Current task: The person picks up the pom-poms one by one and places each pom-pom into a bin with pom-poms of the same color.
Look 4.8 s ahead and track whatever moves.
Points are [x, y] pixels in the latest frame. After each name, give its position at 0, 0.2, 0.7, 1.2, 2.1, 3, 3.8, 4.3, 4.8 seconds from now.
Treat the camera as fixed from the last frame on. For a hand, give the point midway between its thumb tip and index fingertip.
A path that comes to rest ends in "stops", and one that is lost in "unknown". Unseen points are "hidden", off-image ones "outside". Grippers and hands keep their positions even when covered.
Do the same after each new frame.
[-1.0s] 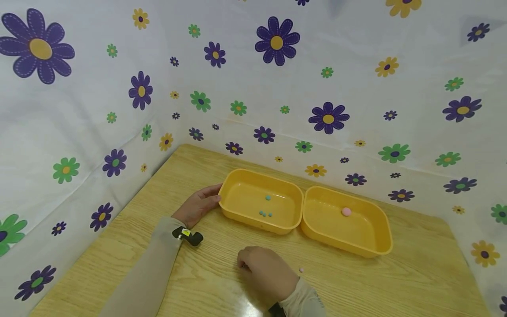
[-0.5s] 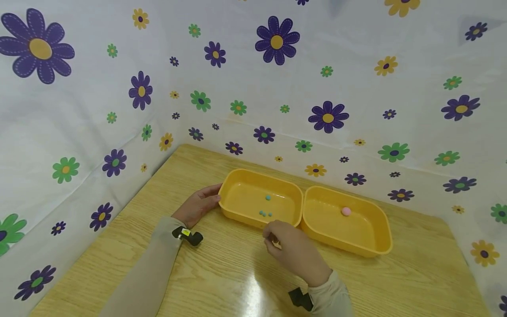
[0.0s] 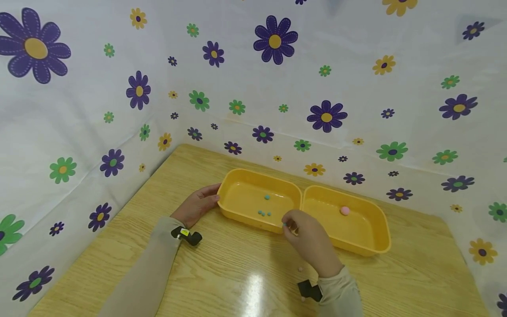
left hand: [226, 189] [225, 189] [225, 189] [225, 190] [225, 190] [225, 190] [225, 190] [221, 184] [283, 227]
right hand: [284, 224] [285, 222] [288, 222] [288, 221] [288, 217] [268, 205] [270, 205] [318, 222] [326, 230]

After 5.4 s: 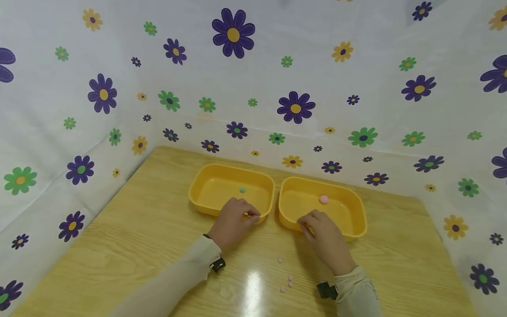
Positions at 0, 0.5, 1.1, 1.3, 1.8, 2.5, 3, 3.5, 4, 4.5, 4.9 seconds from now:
yellow plastic bin: [232, 193] [215, 184] [207, 180] stops
yellow plastic bin: [322, 207] [322, 207] [322, 208] [322, 207] [314, 208] [305, 209] stops
left hand: [261, 217] [244, 205] [235, 199] [236, 193] [265, 214] stops
right hand: [300, 224] [300, 224] [300, 224] [300, 224] [292, 225] [283, 228] [281, 256] stops

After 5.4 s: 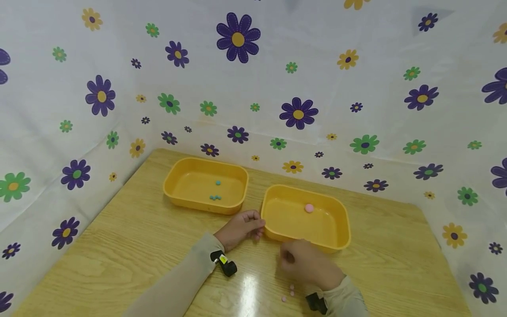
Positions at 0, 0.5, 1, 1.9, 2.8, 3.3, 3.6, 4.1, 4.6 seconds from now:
small pink pom-pom: hidden [303, 227] [308, 222] hidden hidden hidden hidden [291, 211] [291, 211]
right hand: [283, 259] [303, 228] [308, 223] [309, 201] [300, 207] [298, 212] [296, 212] [303, 208] [293, 266]

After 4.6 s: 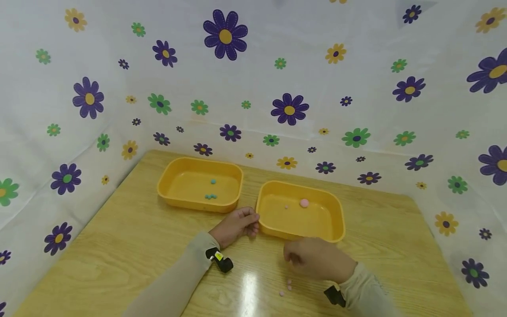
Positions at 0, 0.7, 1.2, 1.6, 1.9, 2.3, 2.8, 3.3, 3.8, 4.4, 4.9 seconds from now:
small pink pom-pom: [289, 282] hidden hidden hidden hidden hidden hidden hidden [305, 218] [307, 216] [308, 215]
right hand: [288, 261] [288, 274] [290, 265] [288, 258] [288, 256] [288, 254] [284, 248] [292, 230] [305, 218] [307, 216] [308, 214]

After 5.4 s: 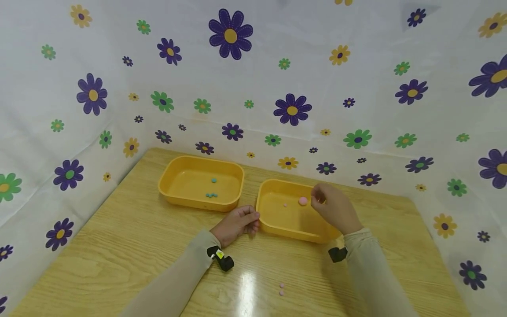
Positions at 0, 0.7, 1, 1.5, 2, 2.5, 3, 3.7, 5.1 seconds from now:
right hand: [311, 197] [299, 199] [296, 203] [290, 204] [294, 215] [282, 283] [280, 275] [282, 268] [312, 213]

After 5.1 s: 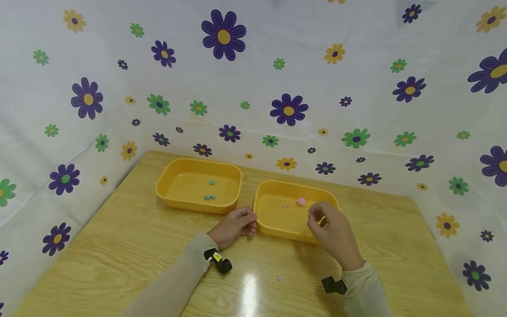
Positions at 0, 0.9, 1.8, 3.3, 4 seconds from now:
right hand: [310, 215] [301, 193] [288, 204] [280, 273] [279, 275]

